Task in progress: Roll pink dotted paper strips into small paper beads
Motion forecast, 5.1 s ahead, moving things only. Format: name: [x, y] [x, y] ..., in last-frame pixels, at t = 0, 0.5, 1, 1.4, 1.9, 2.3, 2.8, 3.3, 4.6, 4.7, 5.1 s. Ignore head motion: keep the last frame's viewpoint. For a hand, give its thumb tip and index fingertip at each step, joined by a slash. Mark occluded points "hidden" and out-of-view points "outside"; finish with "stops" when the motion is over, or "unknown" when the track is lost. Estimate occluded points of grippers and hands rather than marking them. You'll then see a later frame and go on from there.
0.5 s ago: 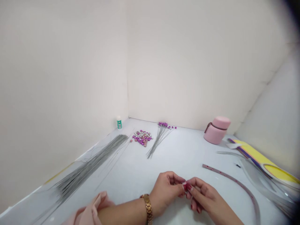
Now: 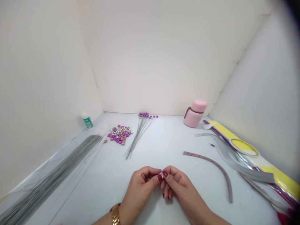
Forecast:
small pink paper bead: [162, 174] [162, 176] [162, 179] [163, 180] [162, 178] [162, 176] [161, 177] [163, 177] [163, 179] stops
left hand: [163, 174]/[164, 178] [161, 176]/[164, 178] [159, 184]/[166, 183] [160, 184]/[165, 183] [159, 182]/[163, 186] [160, 181]/[162, 179] [160, 181]/[163, 182] [160, 182]/[166, 176] [159, 183]/[166, 182] [159, 183]/[164, 182] [158, 183]/[162, 187]
right hand: [163, 171]/[163, 180] [165, 179]/[157, 178] [164, 183]/[156, 179] [165, 184]/[156, 182] [166, 184]/[156, 183] [167, 181]/[158, 177] [166, 180]/[158, 181] [165, 172]/[164, 187] [164, 180]/[157, 181] [164, 181]/[157, 180] [164, 183]/[156, 182]

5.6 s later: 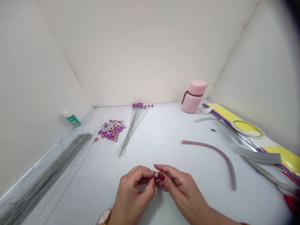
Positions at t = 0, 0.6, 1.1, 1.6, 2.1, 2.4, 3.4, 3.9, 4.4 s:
left hand: [154, 180]/[159, 181] [154, 175]/[158, 172] [154, 179]/[160, 171] [153, 178]/[160, 173] [153, 180]/[159, 180] [152, 181]/[158, 182] [157, 179]/[161, 177] [153, 181]/[158, 182] [153, 176]/[158, 175]
right hand: [161, 177]/[152, 172] [159, 177]/[153, 173] [159, 173]/[154, 174] [159, 178]/[152, 176] [160, 180]/[151, 177] [162, 181]/[150, 178] [158, 175]/[152, 178] [159, 180]/[152, 185] [161, 176]/[152, 173]

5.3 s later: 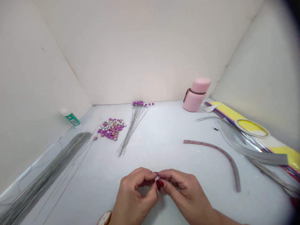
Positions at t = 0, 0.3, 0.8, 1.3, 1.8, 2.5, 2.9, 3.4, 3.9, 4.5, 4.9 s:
left hand: [154, 183]/[161, 183] [153, 184]/[159, 185] [156, 180]/[161, 176] [153, 179]/[161, 174] [153, 184]/[159, 183] [155, 180]/[161, 179] [155, 180]/[164, 179] [153, 182]/[159, 181] [153, 181]/[158, 183] [155, 180]/[160, 181] [157, 178]/[162, 176]
right hand: [162, 182]/[156, 185] [165, 183]/[156, 183] [164, 179]/[155, 178] [165, 179]/[156, 175] [165, 180]/[155, 179] [163, 177]/[155, 177] [164, 178]/[153, 175] [163, 180]/[155, 178] [163, 179]/[155, 178] [161, 171]/[159, 183] [160, 172]/[158, 185]

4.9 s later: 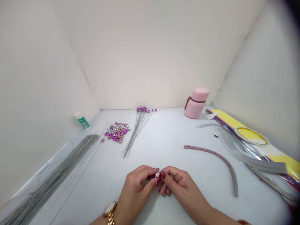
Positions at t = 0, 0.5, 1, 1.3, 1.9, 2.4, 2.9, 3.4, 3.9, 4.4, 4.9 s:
small pink paper bead: [158, 175] [139, 159] [124, 146] [124, 146] [124, 146] [124, 146] [124, 146] [124, 146] [124, 146] [124, 146] hidden
bundle of pink dotted paper strips: [220, 156] [220, 156] [220, 156] [226, 160] [191, 184] [177, 197] [190, 182] [204, 166] [216, 162] [233, 157] [233, 157]
single pink dotted paper strip: hidden hidden hidden hidden hidden hidden [163, 195] [137, 185] [131, 187] [165, 196] [160, 194]
left hand: [157, 177]/[162, 176] [121, 149]/[118, 139] [143, 183]/[150, 193] [149, 179]/[152, 184] [162, 181]/[165, 188] [168, 182]/[166, 195] [153, 173]/[162, 184] [138, 165]/[137, 176] [136, 163]/[136, 172] [165, 188]/[167, 205] [129, 155]/[134, 152]
right hand: [160, 171]/[158, 183] [159, 176]/[158, 186] [162, 174]/[158, 183] [193, 157]/[187, 149] [182, 166]/[182, 174] [168, 192]/[169, 199] [176, 173]/[177, 181] [200, 153]/[198, 155] unknown

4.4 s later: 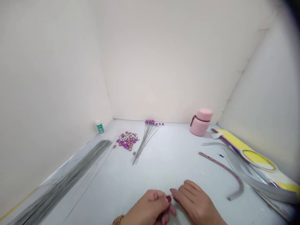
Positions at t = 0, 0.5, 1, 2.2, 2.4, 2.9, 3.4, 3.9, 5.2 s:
single pink dotted paper strip: [171, 201] [166, 200] [167, 198] [184, 217] [186, 217] [189, 209] [176, 208] [174, 208] [180, 199]
left hand: [171, 193]/[172, 209] [141, 159]/[145, 158] [156, 176]/[158, 167] [178, 196]/[185, 199] [181, 193]/[184, 200] [165, 177]/[167, 182] [166, 179]/[166, 183] [169, 185]/[169, 189] [174, 204]/[178, 223]
right hand: [178, 197]/[169, 194] [181, 190]/[174, 190] [183, 189]/[175, 187] [177, 187]/[179, 191] [177, 186]/[179, 191] [183, 205]/[174, 204] [176, 189]/[176, 201] [169, 199]/[175, 213] [179, 185]/[178, 198]

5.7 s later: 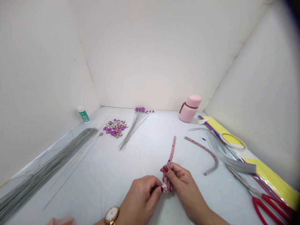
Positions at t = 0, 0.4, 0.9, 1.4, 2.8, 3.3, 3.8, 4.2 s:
single pink dotted paper strip: [169, 162] [165, 165] [165, 162] [171, 156] [163, 159] [165, 164] [164, 163] [164, 162]
left hand: [160, 186]/[165, 196] [160, 182]/[164, 195] [158, 182]/[164, 184] [159, 180]/[162, 186] [162, 179]/[162, 183] [157, 180]/[163, 185] [163, 181]/[164, 188] [163, 182]/[164, 189]
right hand: [164, 166]/[164, 176] [162, 168]/[164, 181] [162, 169]/[164, 181] [165, 165]/[166, 178] [162, 171]/[164, 184] [164, 169]/[164, 184] [164, 168]/[165, 183] [163, 168]/[166, 182]

